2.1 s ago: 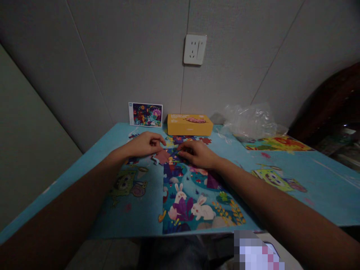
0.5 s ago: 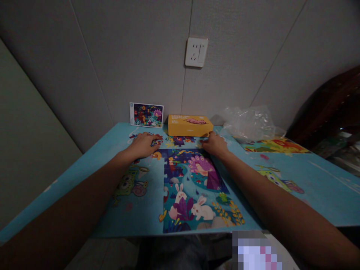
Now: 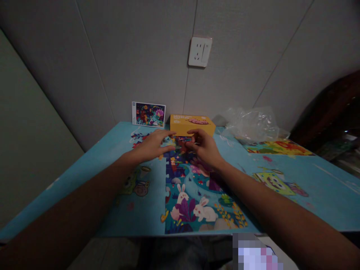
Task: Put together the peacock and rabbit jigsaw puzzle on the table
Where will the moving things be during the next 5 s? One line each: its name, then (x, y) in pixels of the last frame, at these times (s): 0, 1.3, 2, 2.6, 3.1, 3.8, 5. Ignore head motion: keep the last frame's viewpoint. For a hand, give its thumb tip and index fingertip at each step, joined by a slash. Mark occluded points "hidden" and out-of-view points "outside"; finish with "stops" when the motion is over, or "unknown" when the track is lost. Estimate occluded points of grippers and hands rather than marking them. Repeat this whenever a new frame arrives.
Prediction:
partly assembled peacock and rabbit puzzle: (199, 187) (199, 187) (199, 187) (199, 187) (200, 188) (206, 189) (209, 189)
reddish brown patterned puzzle piece: (183, 144) (180, 149) (158, 138) hidden hidden hidden hidden
left hand: (173, 148)/(175, 137) (176, 149)/(174, 146) (151, 136)/(151, 136) (166, 148)/(166, 143) (168, 163)/(168, 149) (173, 162)/(171, 151) (180, 151)/(181, 147)
right hand: (188, 144)/(187, 135) (184, 148)/(187, 153) (197, 144)/(194, 142) (195, 143)/(198, 144) (198, 143)/(201, 139) (203, 142)/(202, 139) (186, 146)/(182, 142)

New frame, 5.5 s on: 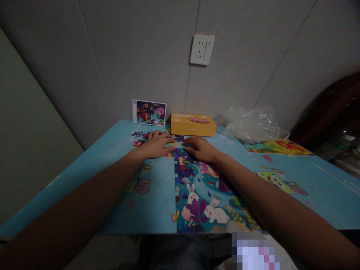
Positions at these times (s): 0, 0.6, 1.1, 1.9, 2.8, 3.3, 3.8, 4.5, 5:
purple puzzle piece: (179, 139) (179, 139) hidden hidden (174, 141) (163, 159) (160, 136) hidden hidden
orange and dark blue puzzle piece: hidden hidden hidden hidden hidden (191, 144) (193, 143) (177, 142) (166, 161)
left hand: (176, 148)/(175, 142) (175, 150)/(176, 144) (176, 152)/(180, 145) (175, 151)/(180, 147) (172, 139)/(173, 134) (166, 152)/(163, 153) (157, 128)/(159, 130) (171, 135)/(172, 135) (168, 155)/(161, 157)
right hand: (186, 149)/(182, 145) (194, 145)/(191, 142) (189, 146)/(186, 138) (188, 146)/(187, 131) (184, 148)/(177, 145) (195, 144)/(198, 142) (194, 146)/(196, 144) (181, 147)/(182, 141) (184, 145)/(186, 152)

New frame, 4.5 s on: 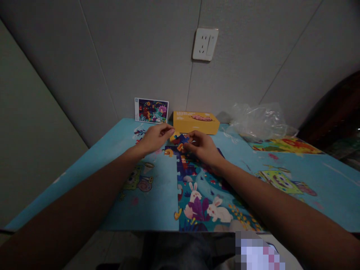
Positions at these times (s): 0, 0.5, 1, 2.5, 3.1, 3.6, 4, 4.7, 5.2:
purple puzzle piece: hidden hidden hidden hidden hidden (152, 134) (153, 135) (157, 125) (156, 133)
orange and dark blue puzzle piece: (179, 140) (168, 159) (168, 166) (169, 175) stops
left hand: (173, 133)/(174, 133) (170, 153)/(163, 155) (167, 161)/(160, 163) (172, 165)/(161, 160) (166, 145)/(162, 146) (156, 136)/(148, 135) (157, 138)/(149, 139) (152, 123)/(154, 121) (151, 128)/(154, 127)
right hand: (184, 145)/(185, 139) (186, 143)/(188, 150) (186, 145)/(188, 153) (184, 164)/(176, 157) (192, 174)/(178, 177) (190, 166)/(180, 168) (189, 166)/(180, 168) (188, 165)/(180, 167) (186, 159)/(180, 159)

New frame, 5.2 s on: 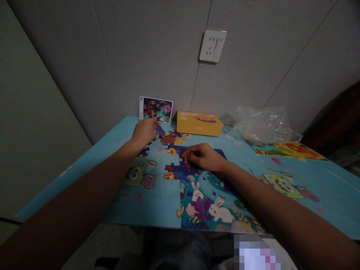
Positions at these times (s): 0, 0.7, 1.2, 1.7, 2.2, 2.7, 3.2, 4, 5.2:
purple puzzle piece: (160, 131) (171, 124) (182, 136) (181, 151) (172, 158) (171, 159) (173, 157) (173, 160) (174, 161)
left hand: (155, 126)/(158, 126) (166, 125)/(170, 120) (180, 142)/(184, 130) (182, 152)/(176, 147) (175, 154)/(176, 155) (174, 151)/(172, 154) (175, 151)/(178, 151) (176, 161)/(178, 155) (176, 166)/(177, 154)
right hand: (189, 158)/(182, 159) (188, 155)/(181, 145) (187, 148)/(186, 146) (184, 153)/(186, 157) (184, 155)/(185, 160) stops

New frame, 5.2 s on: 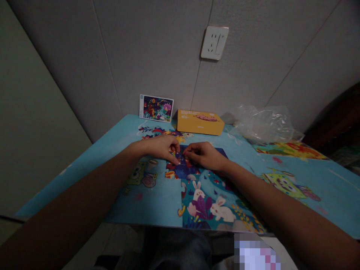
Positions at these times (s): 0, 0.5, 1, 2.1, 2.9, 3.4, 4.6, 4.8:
left hand: (177, 165)/(178, 153) (180, 160)/(180, 153) (181, 157)/(180, 153) (178, 162)/(179, 156) stops
right hand: (185, 155)/(185, 158) (185, 154)/(186, 159) (186, 155)/(186, 159) (186, 156)/(185, 159) (186, 159)/(183, 160) (183, 171)/(177, 170) (186, 154)/(186, 158) (186, 155)/(185, 159)

